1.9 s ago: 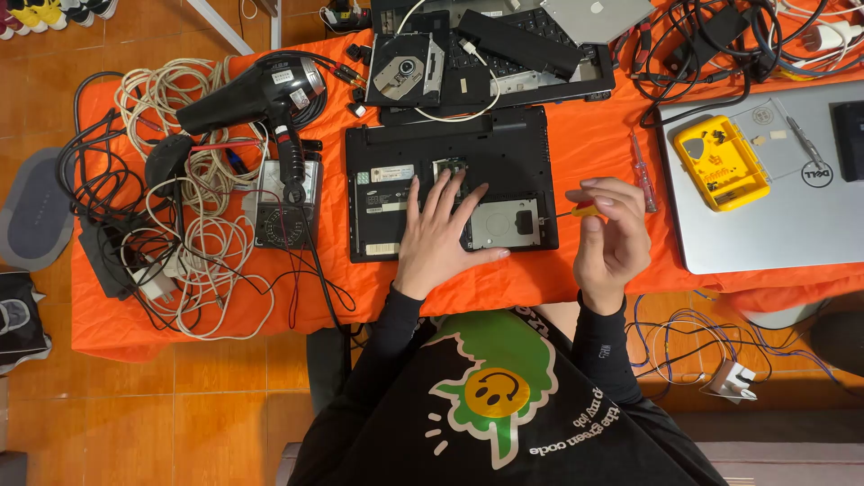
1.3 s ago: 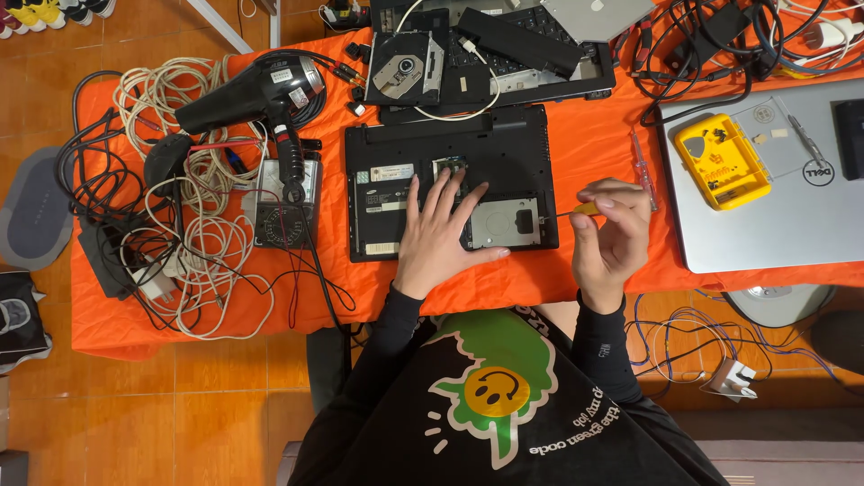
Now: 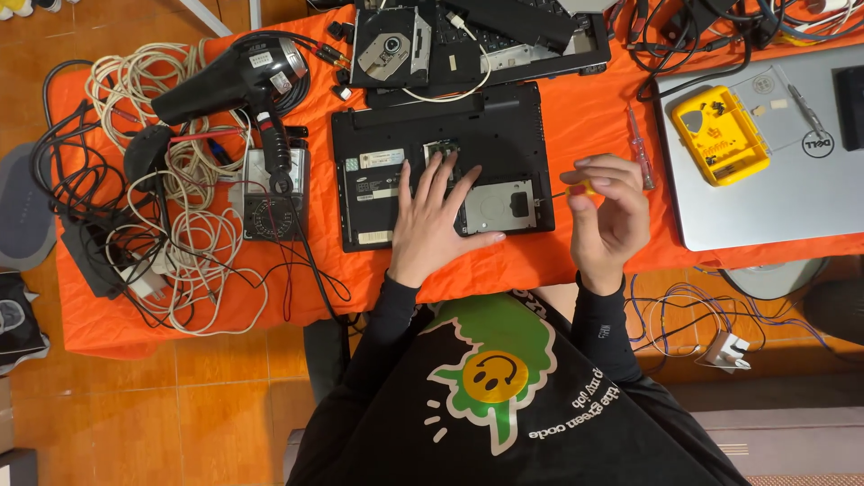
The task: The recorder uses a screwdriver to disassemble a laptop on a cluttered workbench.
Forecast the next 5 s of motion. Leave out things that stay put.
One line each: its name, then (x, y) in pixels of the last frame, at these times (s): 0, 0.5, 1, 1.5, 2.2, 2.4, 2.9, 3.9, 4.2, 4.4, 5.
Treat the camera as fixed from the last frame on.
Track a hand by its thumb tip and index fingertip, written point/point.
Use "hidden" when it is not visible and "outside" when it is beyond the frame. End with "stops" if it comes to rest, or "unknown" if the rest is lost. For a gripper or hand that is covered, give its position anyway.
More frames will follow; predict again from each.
yellow and red handled screwdriver: (572, 190) (574, 188) (576, 190) (576, 195) (572, 200) (574, 199) (558, 212) (572, 168) (571, 159) (576, 160) outside
right hand: (569, 192)/(596, 178) (573, 189)/(591, 173) (573, 192)/(597, 178) (573, 196)/(596, 181) (566, 199)/(594, 185) (561, 200)/(587, 182) (551, 212)/(568, 198) (559, 177)/(585, 149) (563, 168)/(585, 144) (566, 172)/(587, 148) outside

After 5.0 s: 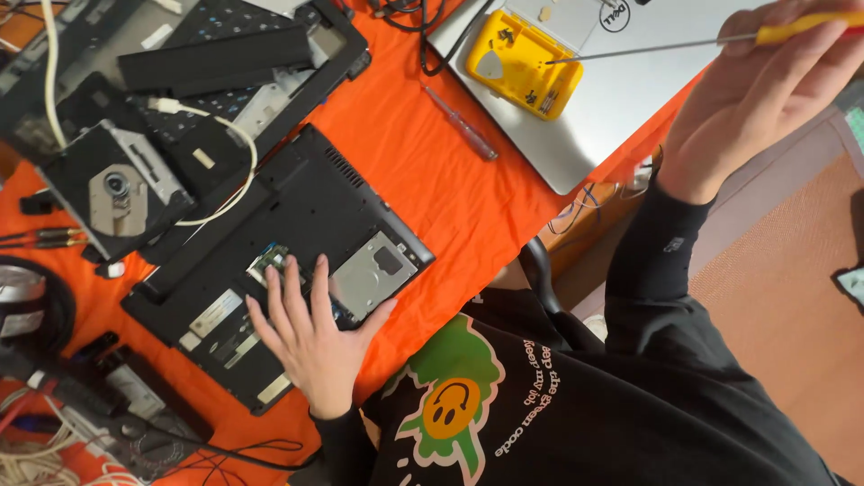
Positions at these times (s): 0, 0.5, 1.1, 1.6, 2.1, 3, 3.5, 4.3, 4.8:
yellow and red handled screwdriver: (749, 36) outside (695, 29) (676, 18) (671, 23) (584, 46) (473, 161) (478, 157) (482, 165)
left hand: (390, 296)/(320, 260) (390, 289)/(327, 269) (391, 291)/(337, 282) (395, 286)/(339, 277) (395, 288)/(340, 275) (378, 283)/(335, 297) (375, 285)/(335, 273) (389, 280)/(352, 257) (389, 280)/(359, 256)
right hand: (747, 43)/(772, 8) (784, 5)/outside (771, 4)/outside outside outside/(704, 0) (656, 24)/(628, 30) (511, 125)/(493, 124) (518, 129)/(503, 128) (523, 141)/(507, 140)

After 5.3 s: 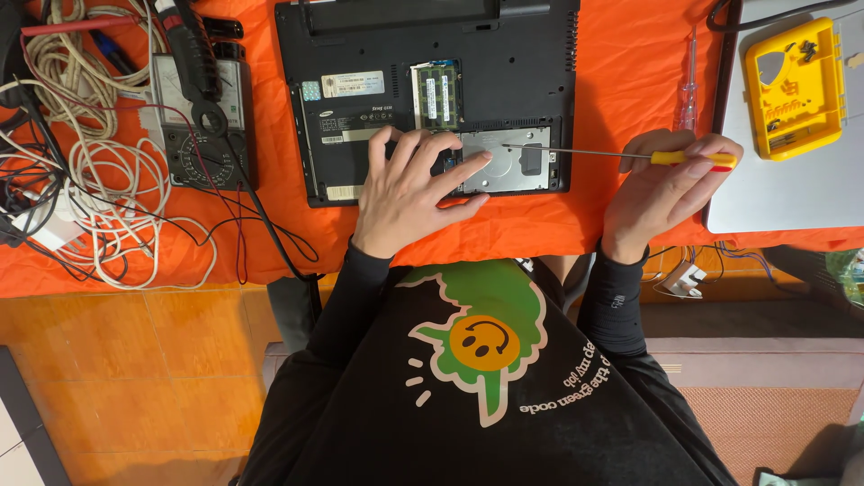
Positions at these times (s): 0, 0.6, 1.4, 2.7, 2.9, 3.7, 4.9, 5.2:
yellow and red handled screwdriver: (645, 157) (618, 260) (532, 274) (536, 270) (547, 271) (596, 224) (574, 213) (574, 214)
left hand: (482, 195)/(483, 155) (484, 197)/(468, 137) (487, 200)/(464, 135) (490, 201)/(465, 137) (490, 200)/(465, 137) (489, 206)/(444, 135) stops
right hand: (710, 161)/(687, 153) (643, 297)/(656, 279) (510, 320)/(520, 314) (513, 315)/(525, 308) (528, 312)/(536, 304) (630, 260)/(623, 243) (604, 238)/(598, 230) (602, 239)/(597, 231)

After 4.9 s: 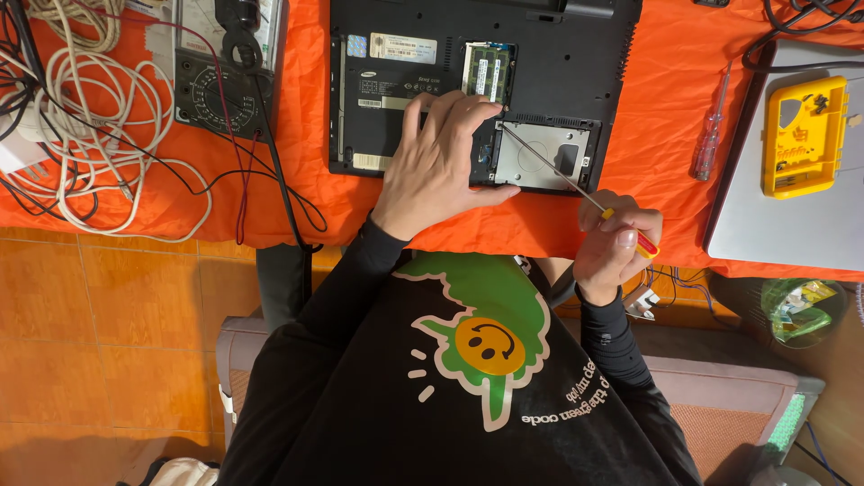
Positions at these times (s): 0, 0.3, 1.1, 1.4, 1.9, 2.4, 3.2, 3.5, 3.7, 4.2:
yellow and red handled screwdriver: (598, 205) (599, 205) (597, 209) (595, 208) (593, 208) (587, 207) (594, 96) (583, 68) (577, 89) (572, 91)
right hand: (628, 231)/(616, 224) (626, 231)/(616, 225) (624, 237)/(615, 227) (619, 239)/(612, 226) (618, 240)/(610, 227) (605, 227)/(605, 220) (569, 91)/(616, 31) (567, 71)/(589, 18) (551, 83)/(573, 43) (547, 97)/(567, 57)

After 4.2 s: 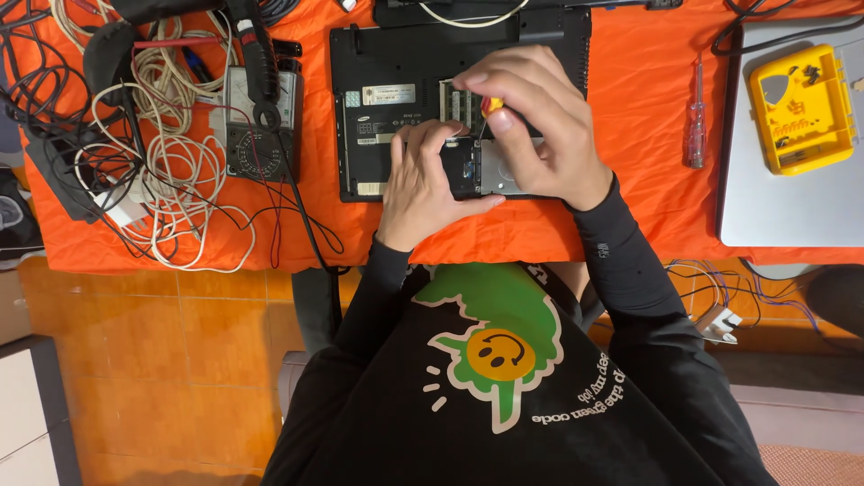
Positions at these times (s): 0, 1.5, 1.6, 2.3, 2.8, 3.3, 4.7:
yellow and red handled screwdriver: (491, 107) hidden hidden (485, 123) (483, 126) (488, 105) (480, 111)
right hand: (476, 115)/(476, 81) (487, 151)/(481, 111) (486, 136)/(478, 97) (472, 130)/(470, 101) (477, 127)/(470, 104) (477, 111)/(481, 82) (465, 117)/(478, 85)

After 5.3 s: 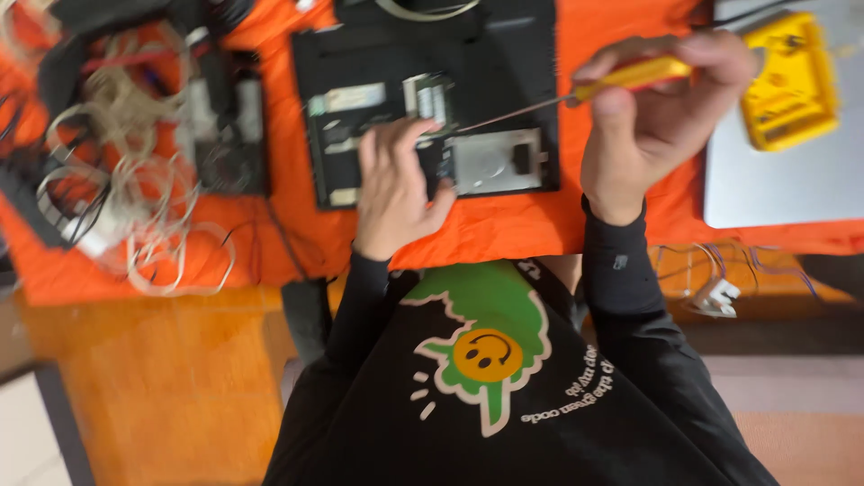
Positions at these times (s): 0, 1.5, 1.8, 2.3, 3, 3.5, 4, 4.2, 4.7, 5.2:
yellow and red handled screwdriver: (583, 93) outside outside outside outside (817, 73) (657, 118) stops
left hand: (444, 179)/(425, 120) (455, 171)/(423, 140) (454, 169)/(423, 139) (474, 165)/(442, 128) (503, 178)/(463, 103) (510, 168)/(469, 84) (508, 174)/(469, 89) (508, 172)/(470, 89) (509, 170)/(480, 101) (508, 164)/(482, 113)
right hand: (598, 85)/(675, 48) outside outside outside outside outside (732, 102)/(702, 100) (725, 103)/(698, 100) (728, 105)/(705, 102) (720, 106)/(696, 105)

